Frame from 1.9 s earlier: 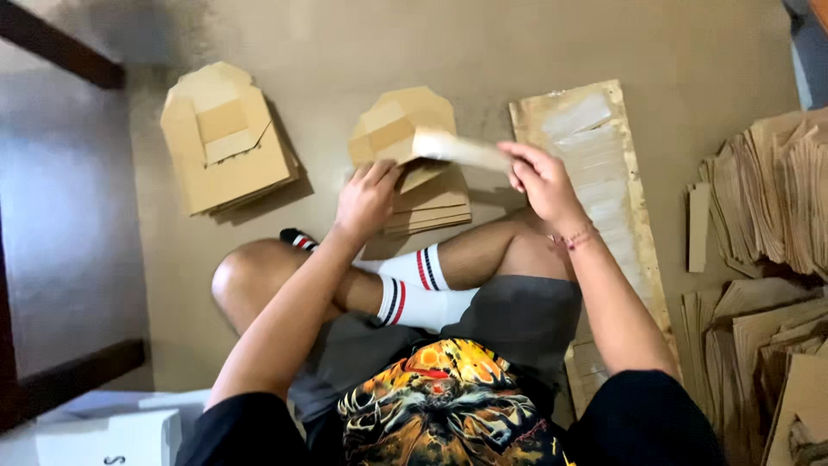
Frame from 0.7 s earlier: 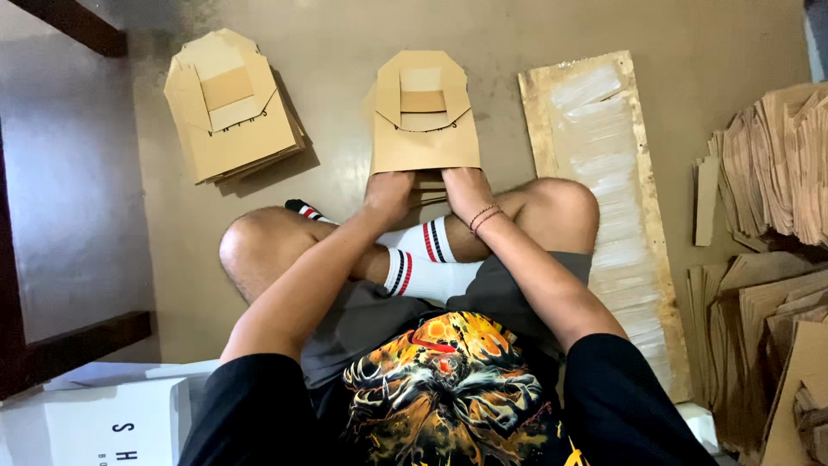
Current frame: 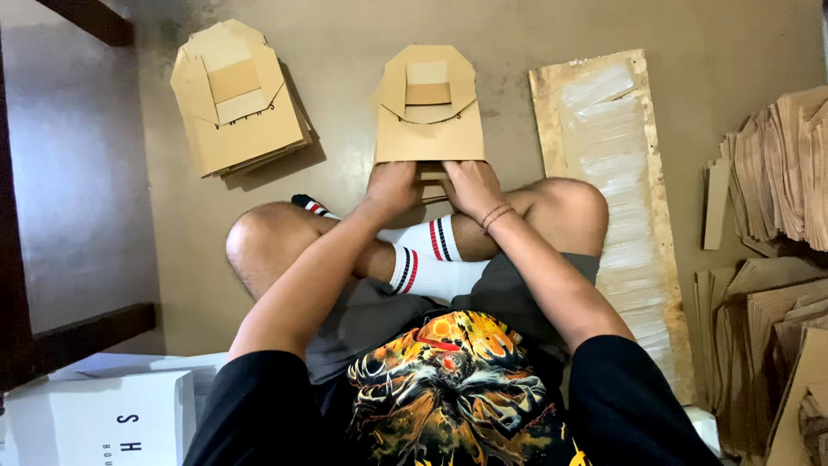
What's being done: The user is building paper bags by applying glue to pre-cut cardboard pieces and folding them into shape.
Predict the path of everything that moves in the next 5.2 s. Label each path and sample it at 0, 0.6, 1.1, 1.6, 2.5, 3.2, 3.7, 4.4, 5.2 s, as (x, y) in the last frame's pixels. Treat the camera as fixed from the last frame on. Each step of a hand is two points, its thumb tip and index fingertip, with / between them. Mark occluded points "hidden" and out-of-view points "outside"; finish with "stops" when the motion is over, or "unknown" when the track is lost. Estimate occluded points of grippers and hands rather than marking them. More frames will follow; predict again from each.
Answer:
brown paper bag: (428, 106) (430, 112) (314, 46) (228, 84) (233, 100) stops
brown paper bag: hidden (410, 96) (410, 96) (410, 96) (460, 99) (438, 86) (442, 107) (436, 117) (431, 102)
glued cardboard strip: hidden hidden hidden hidden (608, 58) (487, 132) hidden hidden hidden
left hand: (414, 186)/(410, 174) (410, 146)/(400, 124) (290, 117)/(266, 90) (258, 124)/(211, 105) (403, 154)/(384, 134) (412, 146)/(416, 139) (425, 166)/(433, 157) (426, 195)/(418, 182) (424, 181)/(415, 175)
right hand: (436, 179)/(443, 163) (467, 145)/(476, 131) (449, 161)/(448, 153) (515, 120)/(516, 116) (559, 95)/(562, 97) (536, 135)/(522, 115) (454, 178)/(462, 176) (458, 170)/(458, 175) (443, 181)/(442, 170)

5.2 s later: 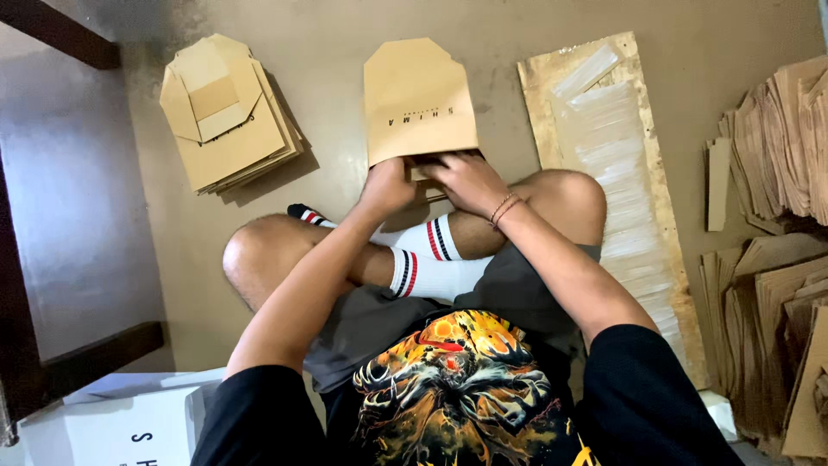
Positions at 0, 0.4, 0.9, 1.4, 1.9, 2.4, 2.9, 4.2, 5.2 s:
brown paper bag: (419, 104) (430, 103) (431, 106) (435, 91) (412, 113) (427, 113) (413, 99) (426, 112) (420, 107)
glued cardboard strip: hidden hidden hidden hidden (597, 63) (581, 48) (482, 111) hidden hidden
left hand: (418, 183)/(409, 177) (400, 143)/(384, 152) (408, 141)/(386, 104) (417, 145)/(379, 110) (373, 152)/(360, 142) (409, 153)/(382, 136) (410, 156)/(414, 154) (422, 191)/(413, 176) (388, 139)/(377, 102)
right hand: (437, 181)/(436, 170) (465, 132)/(471, 108) (467, 148)/(464, 146) (475, 142)/(472, 150) (551, 96)/(554, 98) (549, 103)/(554, 103) (531, 123)/(523, 99) (451, 163)/(453, 166) (460, 132)/(468, 130)

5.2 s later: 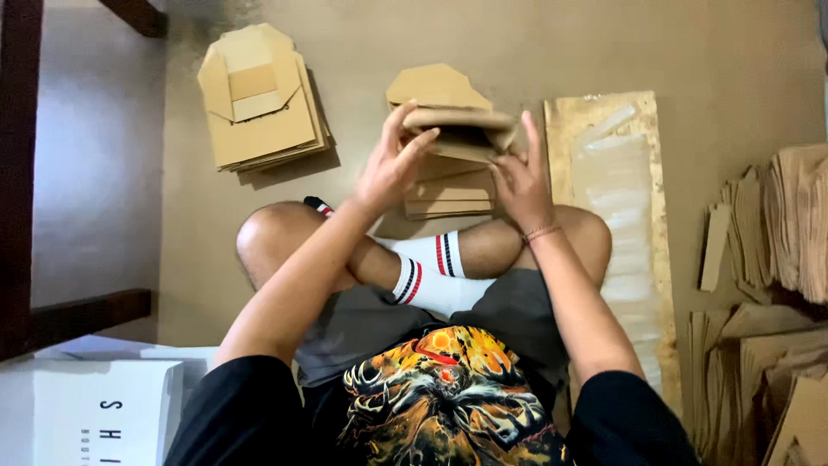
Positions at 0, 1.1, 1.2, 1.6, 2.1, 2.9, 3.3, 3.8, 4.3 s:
brown paper bag: (457, 127) (259, 96) stops
brown paper bag: (432, 85) (432, 85) (432, 85) (432, 85) (432, 85) (432, 85) (436, 116) (465, 133) (459, 131)
glued cardboard strip: (605, 124) hidden hidden (616, 125) (617, 121) (558, 102) (478, 155) (462, 184) hidden
left hand: (422, 151)/(420, 115) (257, 116)/(258, 111) (314, 104)/(316, 101) (437, 173)/(430, 119) (435, 170)/(428, 140) (437, 178)/(432, 148) (419, 166)/(422, 166) (454, 179)/(456, 166) (417, 183)/(424, 178)
right hand: (492, 157)/(499, 156) (561, 135)/(573, 149) (591, 134)/(599, 134) (579, 145)/(574, 141) (584, 138)/(588, 138) (559, 131)/(579, 126) (517, 162)/(517, 141) (469, 197)/(477, 193) (477, 194)/(480, 198)

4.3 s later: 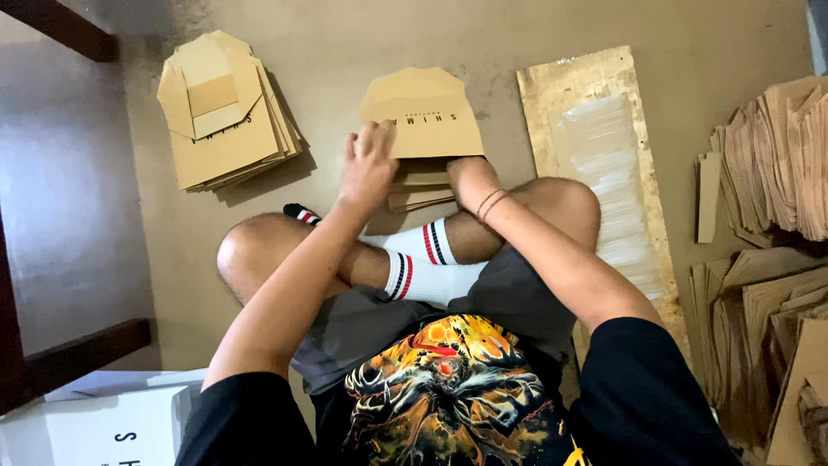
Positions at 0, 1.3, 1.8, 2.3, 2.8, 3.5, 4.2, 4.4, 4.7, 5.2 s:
left hand: (392, 176)/(397, 169) (407, 161)/(405, 160) (399, 153)/(406, 136) (421, 189)/(411, 152) (419, 193)/(411, 158) (404, 150)/(409, 138) (407, 172)/(413, 150) (431, 206)/(435, 199) (410, 192)/(408, 183) (414, 185)/(402, 180)
right hand: (457, 178)/(461, 181) (441, 160)/(438, 154) (461, 144)/(462, 143) (489, 142)/(497, 147) (548, 116)/(553, 119) (528, 132)/(513, 107) (457, 179)/(462, 182) (456, 177)/(458, 181) (446, 166)/(448, 170) (435, 180)/(442, 171)

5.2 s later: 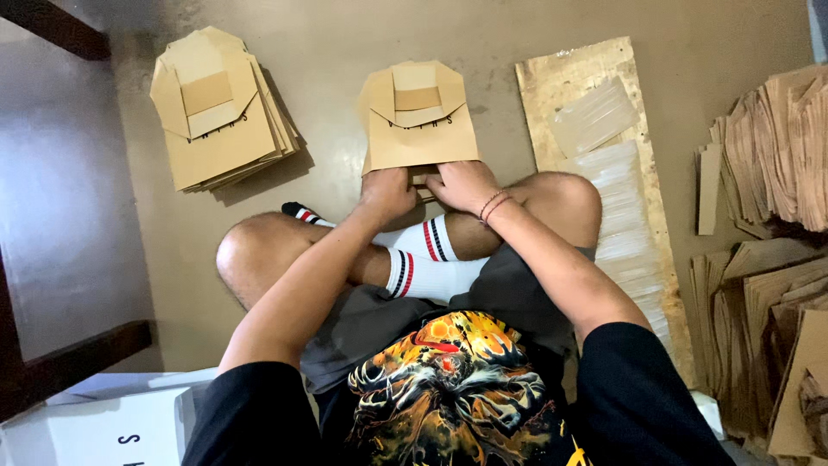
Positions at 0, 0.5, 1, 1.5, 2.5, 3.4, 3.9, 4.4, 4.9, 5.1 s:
brown paper bag: (419, 116) (422, 103) (411, 113) (201, 108) stops
brown paper bag: hidden (426, 137) (426, 137) (426, 137) (426, 137) (416, 107) (429, 117) (427, 120) (418, 115) (419, 111)
left hand: (415, 187)/(402, 181) (394, 141)/(385, 145) (365, 152)/(355, 131) (186, 178)/(169, 155) (400, 163)/(396, 143) (403, 154)/(403, 153) (426, 162)/(429, 157) (418, 189)/(423, 179) (409, 186)/(402, 170) (414, 181)/(402, 165)
right hand: (436, 181)/(443, 173) (466, 131)/(478, 100) (445, 169)/(437, 156) (474, 140)/(469, 145) (549, 119)/(549, 119) (520, 149)/(505, 126) (442, 177)/(449, 172) (445, 170)/(449, 172) (421, 168)/(441, 163) (421, 166)/(429, 162)

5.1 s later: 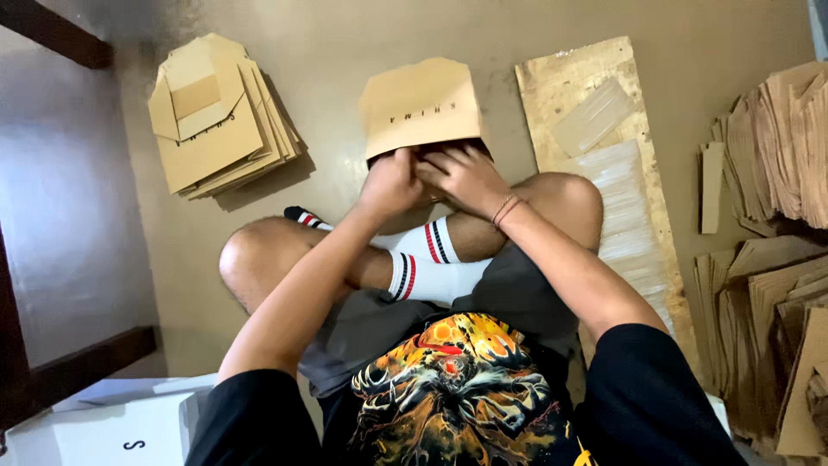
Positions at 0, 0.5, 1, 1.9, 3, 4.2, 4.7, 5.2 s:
glued cardboard strip: hidden hidden hidden hidden hidden (543, 112) (491, 116) (455, 163)
glued cardboard strip: hidden hidden hidden hidden (562, 79) (537, 80) stops
left hand: (418, 184)/(406, 168) (398, 146)/(403, 122) (427, 177)/(412, 138) (429, 184)/(401, 157) (424, 185)/(402, 162) (424, 189)/(402, 162) (412, 183)/(411, 160) (419, 150)/(416, 146)
right hand: (424, 169)/(432, 164) (473, 133)/(470, 128) (470, 151)/(473, 164) (557, 133)/(555, 133) (555, 100)/(549, 100) (577, 125)/(582, 105) (525, 147)/(520, 120) (467, 180)/(465, 162)

